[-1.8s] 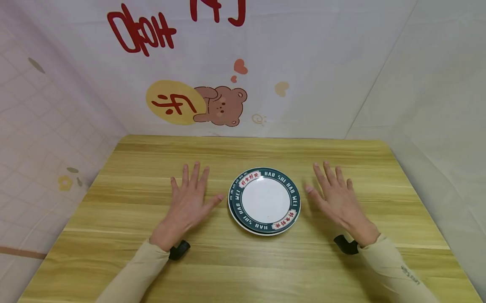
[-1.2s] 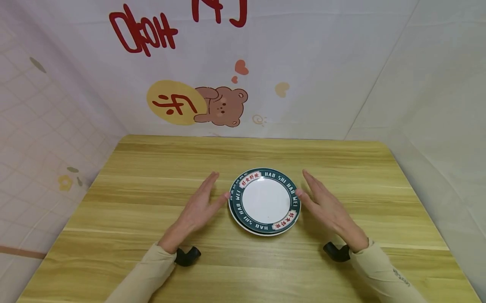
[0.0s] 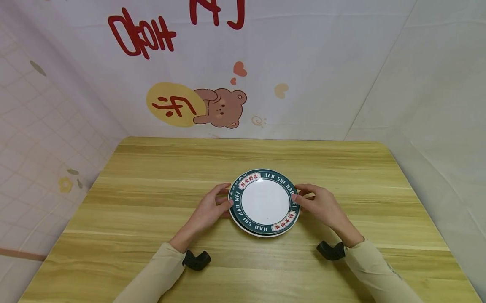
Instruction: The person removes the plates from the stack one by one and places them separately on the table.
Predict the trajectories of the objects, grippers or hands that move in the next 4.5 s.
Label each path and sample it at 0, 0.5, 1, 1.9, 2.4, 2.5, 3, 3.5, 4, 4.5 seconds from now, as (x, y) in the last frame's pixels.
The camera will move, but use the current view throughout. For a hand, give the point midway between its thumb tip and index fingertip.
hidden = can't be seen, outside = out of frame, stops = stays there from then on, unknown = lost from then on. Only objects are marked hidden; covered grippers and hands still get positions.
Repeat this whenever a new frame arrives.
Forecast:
white plate with green lettered rim: (265, 200) (265, 201) (265, 201) (266, 201) (268, 201) (269, 200) (275, 201) (276, 201) (284, 195) (301, 187)
right hand: (295, 193) (295, 194) (295, 194) (293, 191) (296, 194) (297, 194) (304, 193) (307, 195) (317, 189) (336, 183)

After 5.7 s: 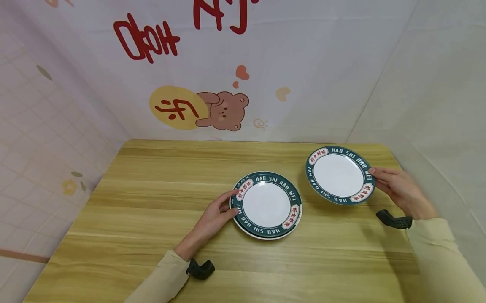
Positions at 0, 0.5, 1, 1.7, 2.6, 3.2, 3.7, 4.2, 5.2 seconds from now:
white plate with green lettered rim: (339, 175) (345, 174) (349, 173) (347, 177) stops

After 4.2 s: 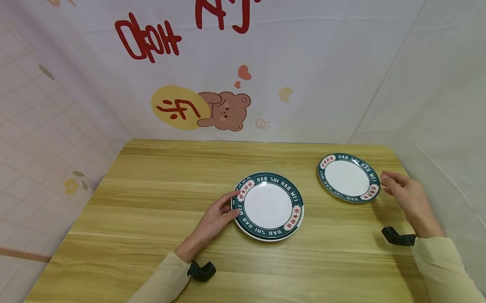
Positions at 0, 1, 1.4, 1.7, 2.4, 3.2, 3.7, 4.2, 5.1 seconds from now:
right hand: (385, 175) (345, 185) (326, 191) (314, 195) (303, 199) (301, 201) (301, 201) (301, 201) (306, 201)

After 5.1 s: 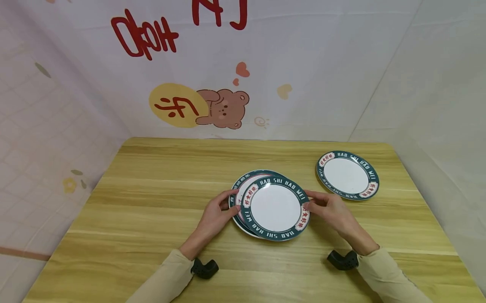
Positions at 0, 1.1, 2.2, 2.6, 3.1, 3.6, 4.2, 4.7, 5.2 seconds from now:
white plate with green lettered rim: (276, 207) (276, 209) (300, 213) (312, 217) (325, 221) (335, 226) (348, 230) (357, 234) (365, 238)
right hand: (305, 199) (308, 201) (331, 205) (346, 206) (358, 210) (369, 214) (381, 219) (392, 223) (398, 227)

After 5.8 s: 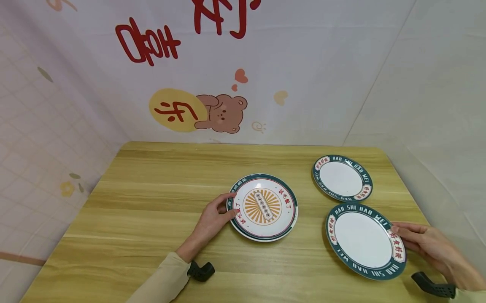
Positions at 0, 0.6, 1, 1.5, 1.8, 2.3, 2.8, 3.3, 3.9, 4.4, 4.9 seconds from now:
right hand: (395, 229) (395, 230) (394, 230) (391, 229) (393, 227) (401, 219) (393, 207) (367, 200) (333, 200) (312, 198) (300, 197)

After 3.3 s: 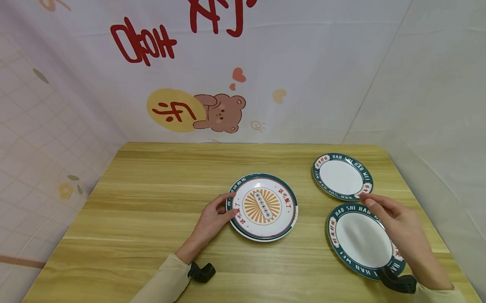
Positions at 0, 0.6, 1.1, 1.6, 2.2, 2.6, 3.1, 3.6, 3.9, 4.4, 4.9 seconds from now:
right hand: (368, 200) (333, 199) (312, 198) (300, 197) (295, 196) stops

